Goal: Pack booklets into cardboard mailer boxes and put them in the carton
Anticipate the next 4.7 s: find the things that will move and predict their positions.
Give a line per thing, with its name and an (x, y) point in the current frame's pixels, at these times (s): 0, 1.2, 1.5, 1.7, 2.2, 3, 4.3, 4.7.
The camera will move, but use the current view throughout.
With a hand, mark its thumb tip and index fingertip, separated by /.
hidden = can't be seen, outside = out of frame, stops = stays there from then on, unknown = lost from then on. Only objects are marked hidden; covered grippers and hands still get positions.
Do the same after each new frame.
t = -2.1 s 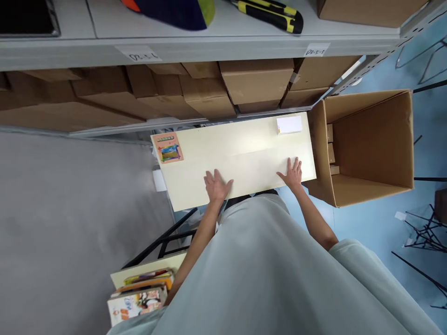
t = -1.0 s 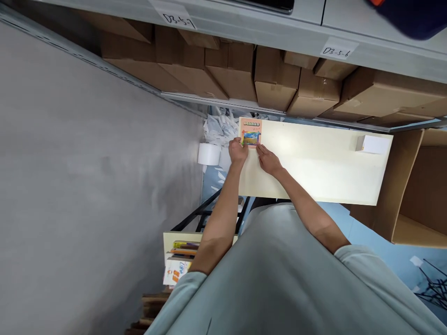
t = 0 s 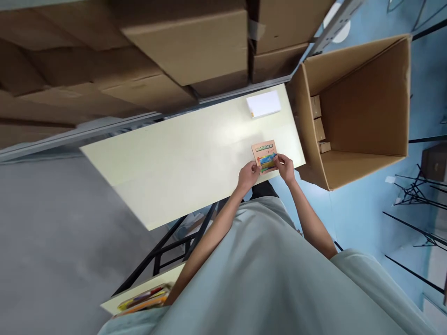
small orange booklet: (266, 157) (283, 145) (283, 146) (284, 145) (279, 145) (264, 151) (266, 150) (257, 156)
translucent white wrapping sheet: (206, 179) (206, 179) (206, 179) (217, 174) (280, 140) (263, 150) (265, 149) (257, 153)
left hand: (259, 167)/(258, 171) (275, 156)/(275, 157) (274, 156)/(276, 156) (275, 155)/(276, 156) (278, 153)/(280, 148) (257, 155)/(256, 155) (261, 156)/(260, 156) (255, 161)/(256, 158)
right hand: (272, 156)/(271, 156) (296, 142)/(295, 144) (297, 142)/(295, 143) (296, 142)/(295, 142) (285, 148)/(283, 147) (274, 148)/(274, 146) (272, 148)/(277, 146) (258, 155)/(262, 153)

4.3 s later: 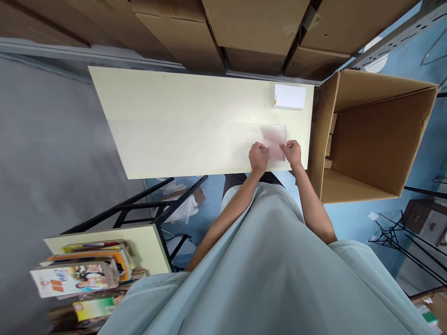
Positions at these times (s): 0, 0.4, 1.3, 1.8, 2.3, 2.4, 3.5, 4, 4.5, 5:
small orange booklet: (275, 143) (266, 145) (254, 144) (258, 145) (260, 145) (259, 145) (246, 144) (232, 145) stops
translucent white wrapping sheet: (273, 143) (265, 144) (254, 146) (257, 146) (259, 146) (259, 146) (245, 144) (232, 146) (228, 147) (228, 147)
left hand: (267, 148)/(266, 148) (260, 150)/(262, 148) (242, 149)/(243, 145) (247, 148)/(248, 145) (252, 148)/(247, 143) (250, 147)/(244, 141) (240, 151)/(243, 150) (219, 155)/(222, 152) (196, 115)/(200, 110) outside
right hand: (281, 144)/(286, 145) (266, 145)/(270, 145) (263, 146)/(263, 145) (268, 147)/(268, 146) (272, 146)/(272, 145) (271, 146)/(271, 145) (245, 152)/(247, 147) (229, 154)/(231, 150) (221, 124)/(221, 118) outside

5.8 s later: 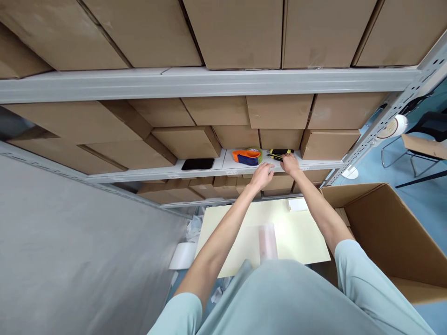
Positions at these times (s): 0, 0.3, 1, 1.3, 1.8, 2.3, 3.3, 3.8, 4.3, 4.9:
yellow and black utility knife: (278, 157) (279, 158) (274, 203) (266, 227) (263, 233) (261, 240) (267, 280) (279, 237) (279, 163) (284, 158)
left hand: (272, 170)/(275, 167) (267, 178)/(271, 175) (258, 219)/(261, 218) (257, 232)/(260, 232) (256, 228)/(256, 232) (257, 228)/(256, 232) (257, 230)/(256, 232) (253, 224)/(256, 225) (274, 172)/(277, 173) (261, 226)/(262, 224)
right hand: (282, 161)/(282, 158) (282, 163)/(283, 159) (276, 210)/(277, 200) (268, 233)/(269, 225) (264, 239)/(265, 230) (264, 250)/(262, 239) (273, 292)/(267, 277) (283, 244)/(280, 233) (285, 168)/(283, 163) (282, 197)/(279, 194)

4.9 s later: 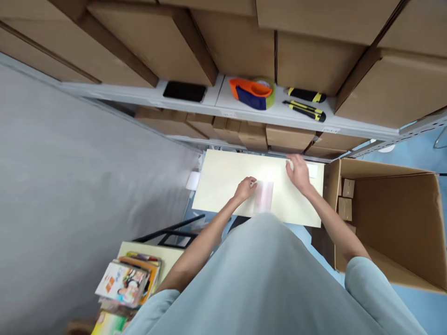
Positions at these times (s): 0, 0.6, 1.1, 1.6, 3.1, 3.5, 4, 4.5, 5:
small orange booklet: (263, 196) (266, 195) (265, 190) (272, 192) (260, 191) (251, 191) (233, 188) (218, 180) (216, 164)
translucent white wrapping sheet: (263, 196) (266, 196) (265, 191) (270, 194) (259, 192) (250, 191) (232, 188) (218, 180) (216, 164)
left hand: (256, 184)/(258, 183) (263, 203)/(261, 199) (260, 188)/(259, 191) (265, 187)/(266, 191) (249, 188)/(251, 189) (248, 194)/(244, 191) (224, 189)/(225, 185) (215, 201)/(215, 190) (235, 195)/(237, 191)
right hand: (287, 163)/(285, 159) (268, 197)/(271, 199) (265, 195)/(267, 194) (270, 198)/(273, 195) (254, 195)/(264, 187) (247, 196)/(254, 191) (236, 192)/(235, 190) (219, 182)/(223, 182) (214, 166)/(221, 168)

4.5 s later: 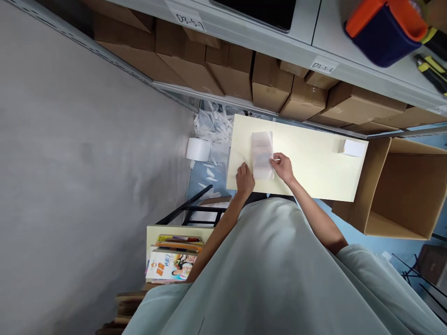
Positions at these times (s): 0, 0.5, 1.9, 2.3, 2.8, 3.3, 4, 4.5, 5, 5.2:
small orange booklet: (262, 154) (255, 133) (249, 136) stops
translucent white wrapping sheet: (262, 154) (255, 133) (249, 136) stops
left hand: (253, 177)/(250, 164) (277, 172)/(279, 167) (271, 180)/(271, 181) (263, 246)/(265, 243) outside outside outside outside outside outside
right hand: (270, 159)/(271, 158) (261, 138)/(265, 140) (282, 175)/(280, 171) (266, 245)/(262, 229) outside outside outside outside outside outside

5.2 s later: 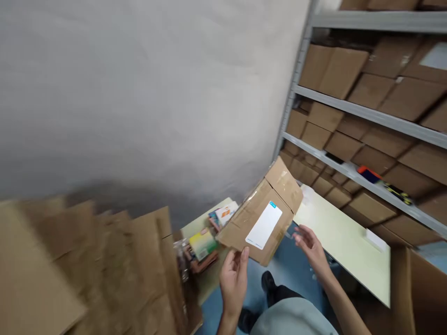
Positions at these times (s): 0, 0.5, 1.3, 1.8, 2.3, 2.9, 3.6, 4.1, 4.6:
cardboard mailer box with white label: (263, 214) (330, 223) (341, 222) (339, 225) (342, 226) (344, 226) stops
left hand: (246, 246)/(247, 247) (322, 216)/(313, 220) (331, 204)/(329, 206) (331, 204)/(332, 206) (338, 203)/(338, 206) (345, 210)/(343, 211) (347, 218)/(346, 212) (342, 212)/(343, 210) (344, 212)/(345, 211)
right hand: (298, 236)/(297, 227) (374, 230)/(374, 226) (372, 233)/(369, 235) (363, 230)/(361, 233) (364, 228)/(362, 234) (365, 226)/(363, 228) (363, 227)/(362, 227) (370, 229)/(366, 229) (367, 229)/(365, 228)

